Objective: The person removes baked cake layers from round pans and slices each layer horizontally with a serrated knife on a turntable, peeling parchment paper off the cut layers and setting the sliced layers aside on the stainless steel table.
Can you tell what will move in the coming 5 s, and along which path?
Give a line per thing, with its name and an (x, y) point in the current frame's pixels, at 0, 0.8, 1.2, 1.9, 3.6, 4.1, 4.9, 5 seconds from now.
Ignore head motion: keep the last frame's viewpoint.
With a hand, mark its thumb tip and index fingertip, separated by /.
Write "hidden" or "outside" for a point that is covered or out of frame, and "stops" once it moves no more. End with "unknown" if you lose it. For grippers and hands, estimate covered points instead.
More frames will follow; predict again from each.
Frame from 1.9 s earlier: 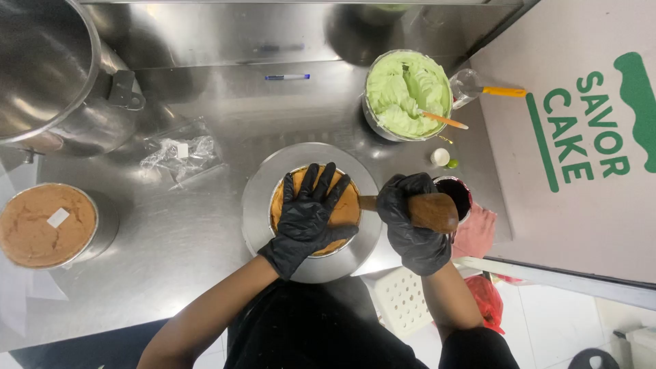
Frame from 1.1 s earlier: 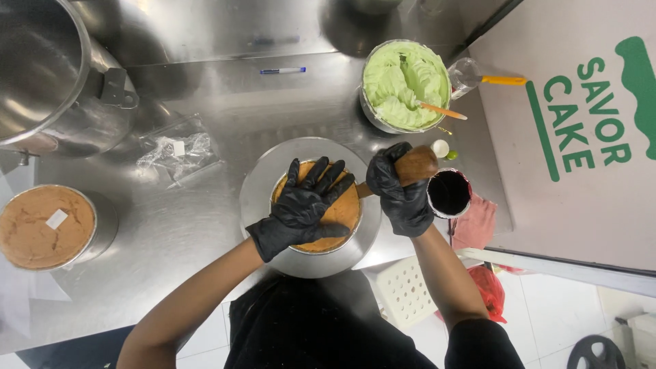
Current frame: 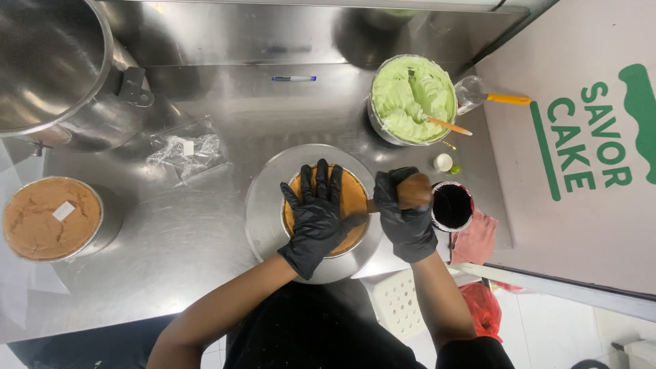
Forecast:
serrated knife with wooden handle: (398, 198) (418, 214) (416, 212) (399, 192) (409, 204) (409, 186) (405, 192) (407, 179)
left hand: (365, 221)/(334, 168) (361, 230)/(352, 178) (361, 219)/(340, 169) (356, 221)/(352, 175) (354, 207)/(344, 166) (359, 214)/(349, 172) (358, 204)/(350, 170) (358, 202)/(347, 169)
right hand: (381, 195)/(381, 184) (390, 202)/(401, 189) (387, 192)/(395, 194) (404, 181)/(398, 185) (387, 190)/(392, 194) (387, 178)/(398, 170) (384, 192)/(396, 182) (380, 184)/(391, 177)

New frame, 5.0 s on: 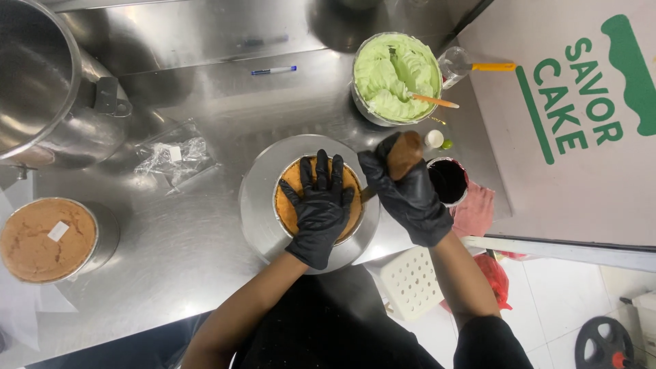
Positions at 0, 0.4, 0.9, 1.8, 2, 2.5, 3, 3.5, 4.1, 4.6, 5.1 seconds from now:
serrated knife with wooden handle: (395, 166) (408, 173) (396, 165) (399, 222) (376, 200) (385, 207) (346, 164) (331, 164) (398, 103) (483, 205) (427, 244)
round metal cake pan: (318, 201) (323, 203) (319, 201) (326, 193) (324, 192) (328, 195) (319, 189) (314, 197) (269, 165) (174, 243) (169, 247)
flat metal pan base disc: hidden hidden hidden (335, 192) (327, 191) (328, 194) (318, 187) (317, 193) (317, 202) (317, 202) (310, 195)
left hand: (351, 192)/(337, 161) (359, 218)/(344, 175) (359, 222)/(349, 177) (281, 166)/(293, 167) (303, 179)/(287, 165) (318, 198)/(284, 157) (335, 210)/(340, 186) (331, 204)/(329, 178) (242, 220)/(242, 192) (145, 284)/(155, 267) (322, 260)/(314, 176)
right hand: (368, 173)/(378, 165) (388, 163)/(396, 153) (379, 165)/(386, 163) (367, 199)/(371, 180) (342, 194)/(360, 169) (346, 191)/(355, 175) (338, 187)/(348, 161) (328, 187)/(324, 137) (367, 131)/(366, 128) (498, 228)/(484, 202) (476, 287)/(447, 246)

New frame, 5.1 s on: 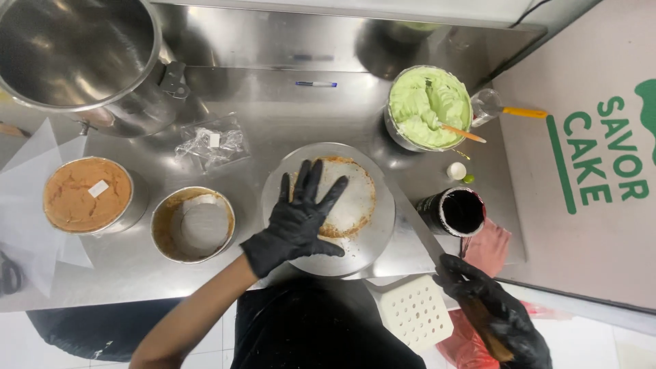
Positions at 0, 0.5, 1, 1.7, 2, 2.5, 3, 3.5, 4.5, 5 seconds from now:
serrated knife with wooden handle: (441, 258) (401, 256) (336, 206) (391, 250) (381, 248) (379, 245) (375, 262) (368, 291) (374, 274) (367, 288)
round sponge cake: (336, 197) (332, 185) (289, 142) (337, 204) (343, 202) (344, 202) (342, 201) (342, 202) (343, 196) (338, 200)
round metal turntable: (328, 210) (328, 210) (328, 210) (328, 210) (328, 210) (328, 210) (334, 205) (334, 205) (336, 199) (332, 202)
flat metal pan base disc: (338, 195) (347, 161) hidden hidden hidden hidden hidden hidden hidden hidden
left hand: (339, 259)/(344, 179) (343, 193)/(349, 148) (264, 113)/(281, 117) (295, 191)/(297, 177) (355, 223)/(354, 175) (356, 223)/(360, 177) (360, 221)/(355, 177) (363, 217)/(352, 174) (350, 200)/(341, 165) (312, 180)/(312, 164)
right hand: (485, 304)/(460, 264) (399, 295)/(410, 256) (336, 262)/(343, 216) (391, 295)/(387, 286) (388, 302)/(388, 287) (394, 297)/(390, 280) (387, 320)/(387, 305) (393, 315)/(382, 302) (416, 323)/(389, 310) (389, 334)/(382, 317)

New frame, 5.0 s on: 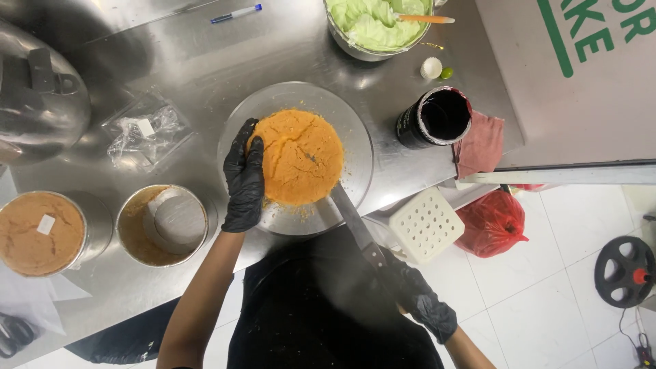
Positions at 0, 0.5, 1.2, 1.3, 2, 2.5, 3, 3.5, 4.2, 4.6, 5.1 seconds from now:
serrated knife with wooden handle: (361, 234) (371, 241) (355, 228) (365, 240) (356, 232) (350, 222) (352, 232) (358, 243) (358, 222) (405, 211) (408, 191)
thin brown cake crust trimming: hidden hidden hidden hidden hidden hidden hidden (299, 154) (318, 140) (315, 142) (327, 142)
left hand: (258, 143)/(253, 123) (264, 158)/(240, 135) (265, 154)/(250, 130) (266, 158)/(247, 133) (283, 183)/(253, 158) (288, 189)/(248, 154) (299, 200)/(256, 168) (301, 205)/(256, 170) (311, 199)/(250, 137) (341, 162)/(314, 105) (348, 168)/(343, 146)
right hand: (390, 273)/(382, 257) (405, 283)/(397, 268) (386, 268)/(377, 252) (391, 274)/(380, 257) (397, 267)/(377, 255) (388, 266)/(380, 253) (381, 281)/(378, 259) (394, 280)/(378, 269) (404, 274)/(391, 255) (431, 244)/(412, 229) (438, 225)/(407, 212)

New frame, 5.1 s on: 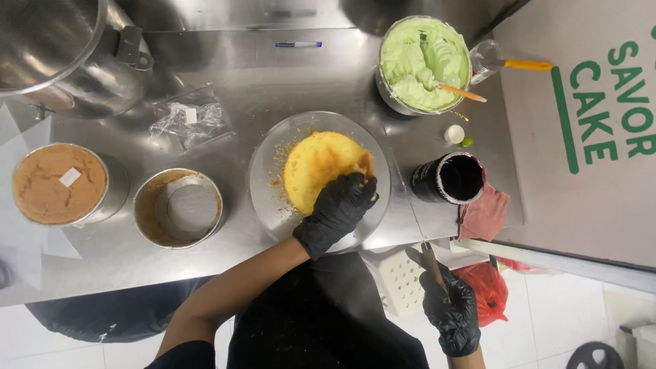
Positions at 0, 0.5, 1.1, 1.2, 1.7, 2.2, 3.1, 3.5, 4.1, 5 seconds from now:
serrated knife with wooden handle: (421, 234) (416, 213) (405, 206) (398, 204) (390, 182) (398, 164) (373, 234) (369, 229) (371, 241) (360, 245)
thin brown cake crust trimming: (359, 172) (362, 176) (290, 171) (313, 175) (243, 205) (114, 317) hidden hidden hidden hidden
left hand: (372, 200)/(373, 179) (369, 189)/(362, 162) (309, 170)/(307, 164) (327, 180)/(321, 163) (247, 213)/(243, 198) (61, 333)/(73, 327) (358, 213)/(365, 163) (356, 211)/(362, 162) (360, 203)/(361, 154) (366, 186)/(344, 142)
right hand: (443, 272)/(415, 253) (447, 260)/(412, 239) (431, 243)/(400, 230) (424, 240)/(394, 227) (409, 223)/(385, 212) (411, 212)/(396, 207) (385, 274)/(383, 259) (378, 269)/(377, 256) (381, 283)/(380, 266) (390, 295)/(368, 270)

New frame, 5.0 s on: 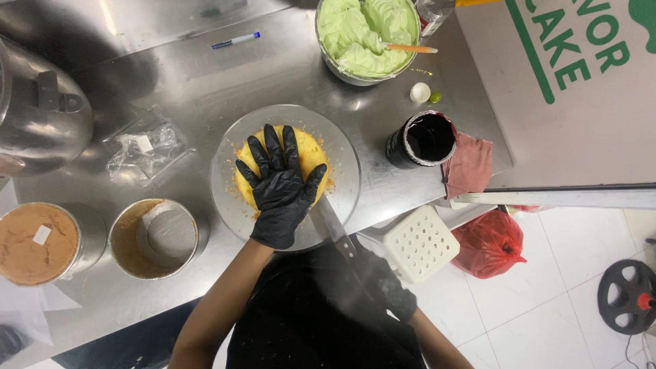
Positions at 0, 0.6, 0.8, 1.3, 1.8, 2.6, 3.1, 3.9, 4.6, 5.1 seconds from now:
serrated knife with wooden handle: (337, 233) (333, 227) (338, 234) (346, 230) (350, 247) (331, 228) (332, 232) (338, 226) (382, 215) (365, 186)
round sponge cake: (282, 171) (283, 175) (281, 177) (287, 179) (293, 184) (295, 177) (301, 177) (299, 169) (268, 199) (268, 199)
round yellow sponge slice: hidden hidden hidden hidden hidden (295, 176) (301, 175) (307, 156) (296, 167) (104, 264)
left hand: (323, 173)/(288, 132) (303, 167)/(281, 126) (300, 167)/(270, 131) (258, 155)/(231, 125) (255, 171)/(254, 154) (264, 190)/(241, 176) (269, 192)/(251, 174) (227, 197)/(236, 175) (280, 168)/(278, 147) (107, 268)/(85, 254)
right hand: (377, 276)/(352, 255) (380, 274)/(359, 266) (361, 266)/(352, 259) (403, 282)/(369, 252) (391, 288)/(367, 267) (355, 256)/(342, 237) (380, 255)/(353, 244) (378, 256)/(363, 248) (416, 256)/(391, 242) (403, 226)/(373, 212)

